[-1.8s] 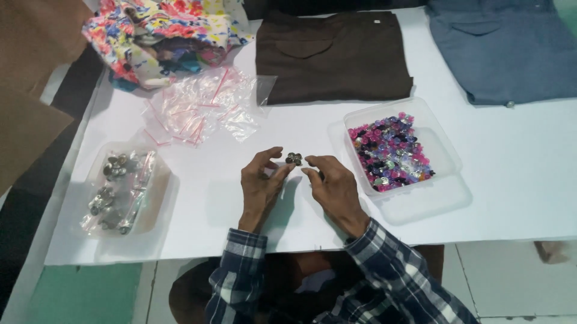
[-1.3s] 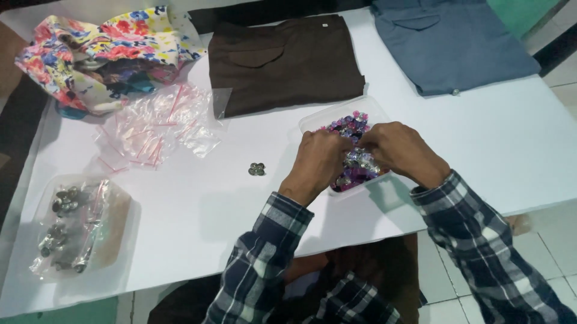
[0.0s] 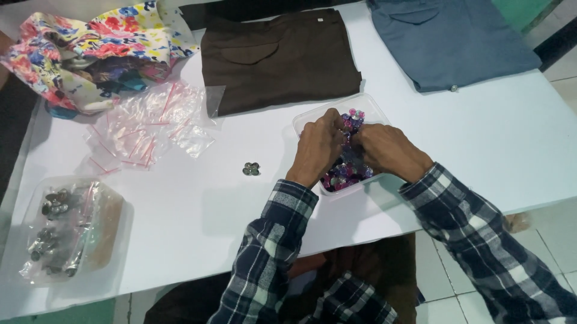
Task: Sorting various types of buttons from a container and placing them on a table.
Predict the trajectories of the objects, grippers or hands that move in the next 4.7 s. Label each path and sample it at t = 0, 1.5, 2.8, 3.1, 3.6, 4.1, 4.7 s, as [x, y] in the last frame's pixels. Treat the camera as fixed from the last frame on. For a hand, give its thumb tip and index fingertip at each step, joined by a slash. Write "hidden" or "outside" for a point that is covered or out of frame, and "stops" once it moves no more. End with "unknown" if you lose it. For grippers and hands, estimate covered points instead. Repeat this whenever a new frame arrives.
left hand: [337, 135]/[341, 127] [238, 191]/[238, 187] [249, 192]/[239, 178] [301, 167]/[301, 156] [329, 148]/[338, 138] [339, 133]/[349, 121] [331, 129]/[341, 126]
right hand: [370, 151]/[361, 149] [258, 189]/[256, 186] [261, 190]/[261, 182] [328, 162]/[326, 158] [356, 129]/[345, 124] [362, 126]/[354, 124] [365, 132]/[360, 125]

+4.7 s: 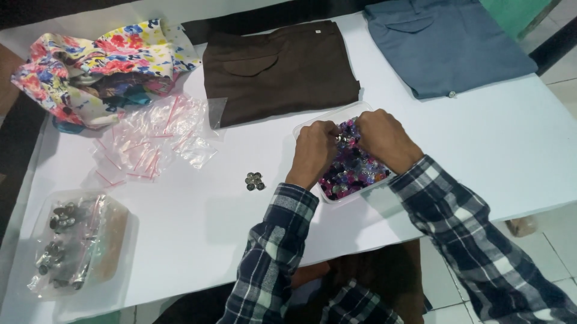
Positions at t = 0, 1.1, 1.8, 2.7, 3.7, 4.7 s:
left hand: [330, 137]/[341, 134] [328, 149]/[334, 144] [344, 144]/[347, 130] [319, 157]/[316, 149] [247, 200]/[248, 194] [191, 165]/[192, 165]
right hand: [364, 139]/[359, 132] [361, 148]/[357, 142] [356, 136]/[348, 134] [330, 144]/[326, 139] [266, 196]/[262, 190] [204, 171]/[204, 142]

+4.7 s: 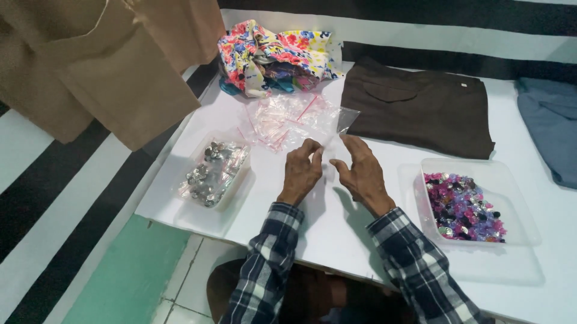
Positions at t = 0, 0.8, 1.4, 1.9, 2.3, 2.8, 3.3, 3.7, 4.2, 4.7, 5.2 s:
small clear zip bag: [323, 144] [335, 177] [365, 197] [358, 197] [362, 188] [367, 193] [370, 191] [366, 189] [363, 182] [362, 183] [349, 175]
left hand: [321, 149]/[320, 149] [307, 172]/[316, 174] [375, 204]/[370, 183] [353, 194]/[354, 190] [368, 196]/[356, 186] [375, 203]/[370, 195] [369, 191]/[369, 187] [355, 190]/[360, 175] [350, 181]/[354, 175] [341, 182]/[353, 176] [336, 170]/[336, 177]
right hand: [332, 158]/[341, 135] [351, 183]/[348, 179] [366, 200]/[363, 192] [368, 197]/[362, 190] [366, 198]/[358, 195] [369, 202]/[363, 201] [375, 193]/[375, 185] [378, 190]/[387, 186] [378, 187]/[357, 182] [374, 185]/[360, 184] [368, 184]/[359, 163]

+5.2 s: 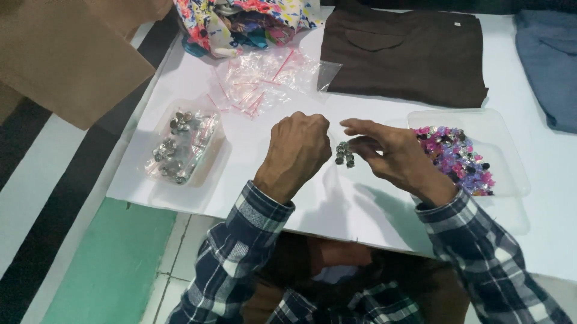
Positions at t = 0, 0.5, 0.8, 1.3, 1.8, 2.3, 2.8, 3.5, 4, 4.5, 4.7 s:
small clear zip bag: [331, 140] [324, 135] [327, 137] [333, 134] [338, 150] [332, 148] [316, 148] [329, 155] [339, 150] [336, 149] [338, 144]
bunch of dark metal buttons: [344, 153] [344, 153] [344, 153] [344, 153] [344, 153] [344, 153] [341, 152] [360, 123] [342, 132] [325, 140] [334, 146]
left hand: [316, 135]/[316, 143] [307, 130]/[315, 125] [312, 135]/[319, 125] [320, 130]/[322, 129] [345, 133]/[333, 133] [330, 127]/[320, 126] [314, 125]/[308, 120] [333, 127]/[326, 133] [344, 125]/[337, 137] [331, 120]/[329, 128] [327, 115]/[321, 121]
right hand: [352, 149]/[341, 126] [354, 168]/[348, 157] [354, 171]/[349, 159] [361, 153]/[361, 139] [345, 142]/[342, 129] [349, 127]/[343, 120] [349, 155]/[340, 147] [356, 132]/[361, 118] [342, 138]/[333, 126] [343, 143]/[331, 136] [348, 129]/[342, 131]

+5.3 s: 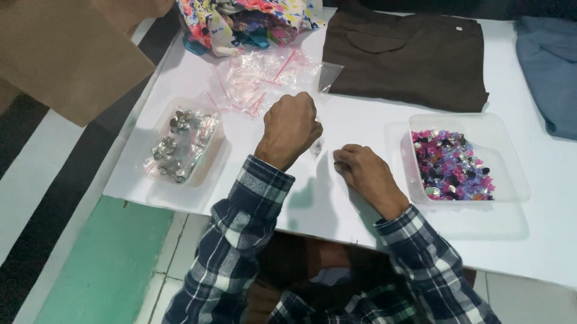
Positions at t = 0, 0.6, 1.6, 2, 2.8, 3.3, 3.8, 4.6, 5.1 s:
small clear zip bag: [316, 146] [326, 148] [330, 148] [333, 150] [328, 146] [328, 146] [325, 151] [209, 160] [164, 159]
bunch of dark metal buttons: [317, 149] [326, 150] hidden hidden [330, 155] [327, 153] [325, 157] [200, 163] [165, 165]
left hand: [313, 124]/[304, 124] [324, 123]/[317, 131] [337, 125]/[329, 131] [338, 124]/[328, 132] [321, 124]/[327, 118] [329, 146]/[329, 133] [318, 135]/[320, 140] [182, 142]/[187, 126] [149, 150]/[148, 138]
right hand: [337, 167]/[332, 159] [344, 167]/[333, 162] [336, 138]/[327, 130] [339, 138]/[331, 125] [335, 131]/[330, 115] [335, 130]/[335, 127] [328, 133]/[328, 129] [227, 146]/[227, 146] [179, 155]/[165, 153]

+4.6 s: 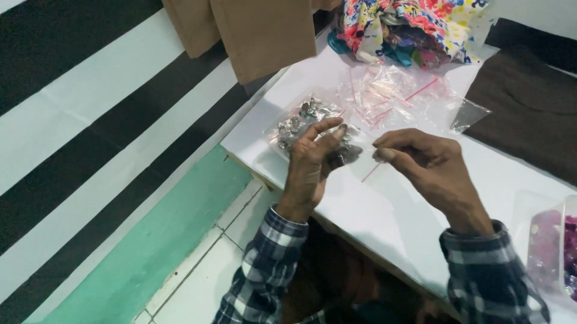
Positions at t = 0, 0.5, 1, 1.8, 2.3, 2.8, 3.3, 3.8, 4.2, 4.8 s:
small clear zip bag: [353, 157] [294, 138] [301, 141] [301, 141] [317, 140] stops
bunch of dark metal buttons: [343, 157] [291, 142] hidden hidden [308, 140] stops
left hand: [342, 132]/[340, 119] [284, 125]/[287, 114] [294, 132]/[291, 127] [299, 130]/[286, 113] [486, 196]/[504, 185] outside outside outside outside outside
right hand: [380, 152]/[378, 151] [310, 140]/[299, 132] [305, 155]/[298, 141] [307, 158]/[304, 134] [495, 193]/[505, 174] outside outside outside outside outside

